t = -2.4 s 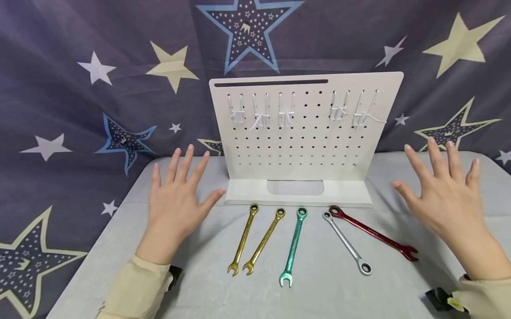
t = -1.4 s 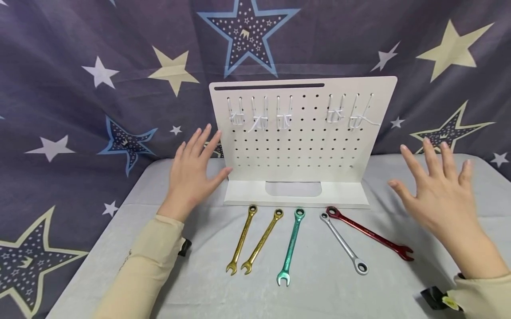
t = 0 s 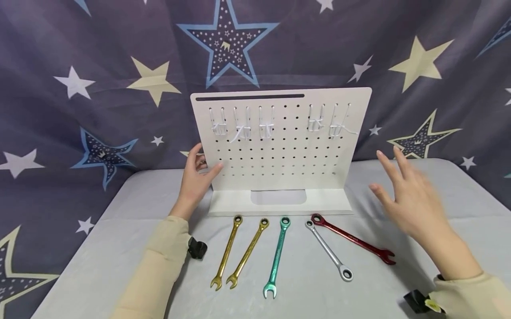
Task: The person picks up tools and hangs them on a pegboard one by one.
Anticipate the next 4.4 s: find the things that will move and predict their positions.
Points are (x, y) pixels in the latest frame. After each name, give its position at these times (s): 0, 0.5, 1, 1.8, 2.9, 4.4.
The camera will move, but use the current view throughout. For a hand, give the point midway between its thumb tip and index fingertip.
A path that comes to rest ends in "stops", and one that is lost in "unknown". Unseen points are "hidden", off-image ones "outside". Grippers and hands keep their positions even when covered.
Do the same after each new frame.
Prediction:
red wrench: (353, 238) (353, 238) (353, 238) (353, 238) (352, 238) (349, 228)
right hand: (368, 167) (361, 174) (351, 188) (337, 218) (337, 236) (337, 225)

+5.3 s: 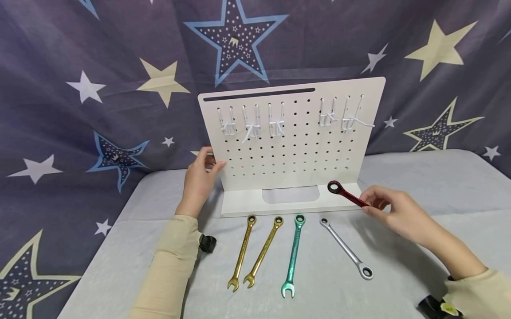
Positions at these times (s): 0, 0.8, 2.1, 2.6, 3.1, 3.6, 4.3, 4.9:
red wrench: (367, 207) (371, 197) (388, 173) (390, 172) (389, 173) (388, 172) (371, 160) (365, 159)
right hand: (355, 206) (360, 197) (377, 174) (380, 169) (379, 167) (376, 166) (362, 157) (356, 155)

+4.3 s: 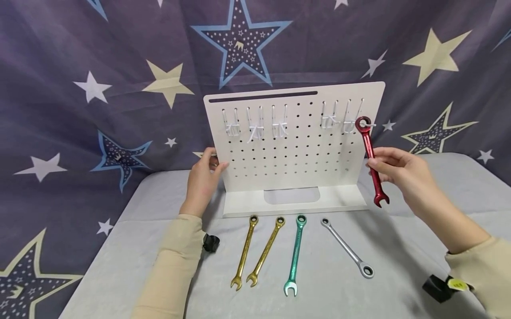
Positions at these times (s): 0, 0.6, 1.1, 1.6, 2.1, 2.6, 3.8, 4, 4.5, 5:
red wrench: (372, 161) (366, 160) (362, 155) (356, 152) (351, 151) (346, 149) stops
right hand: (363, 158) (357, 157) (353, 151) (348, 150) (344, 152) (347, 165) (331, 237) (331, 240) (335, 244) (336, 248)

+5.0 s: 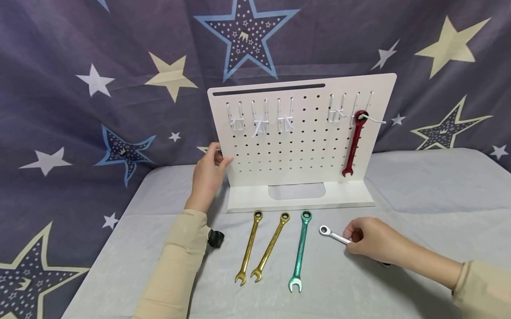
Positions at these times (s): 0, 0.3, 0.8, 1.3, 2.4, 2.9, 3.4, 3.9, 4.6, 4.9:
silver double-ring wrench: (354, 245) (353, 247) (352, 244) (348, 233) (353, 175) (356, 152) (354, 145) (353, 147) (346, 143) (342, 141)
right hand: (342, 245) (342, 247) (339, 244) (336, 230) (343, 170) (346, 148) (345, 140) (344, 142) (338, 137) (334, 137)

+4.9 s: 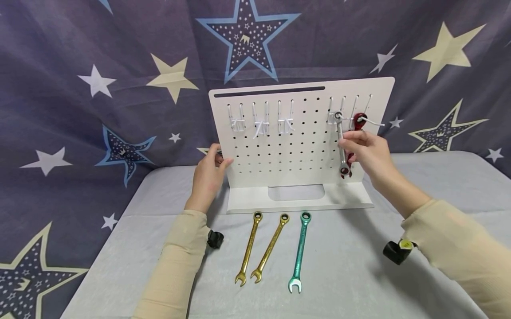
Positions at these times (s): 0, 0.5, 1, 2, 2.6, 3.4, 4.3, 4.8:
right hand: (333, 139) (329, 139) (330, 140) (346, 156) (367, 150) (363, 143) (354, 145) (355, 147)

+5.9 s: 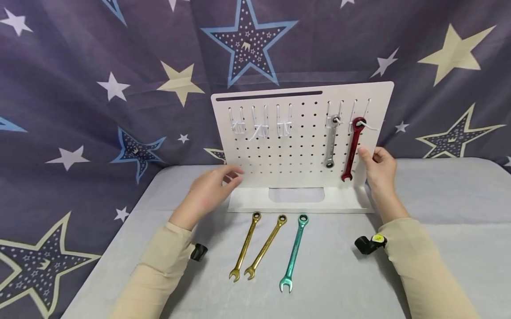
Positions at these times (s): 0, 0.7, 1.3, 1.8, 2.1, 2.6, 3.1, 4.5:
green wrench: (295, 252) (295, 252) (294, 252) (294, 248) (294, 245) (291, 239) (290, 225) (283, 169)
left hand: (239, 175) (284, 228) (294, 238) (293, 238) (294, 241) (293, 235) (292, 220) (281, 163)

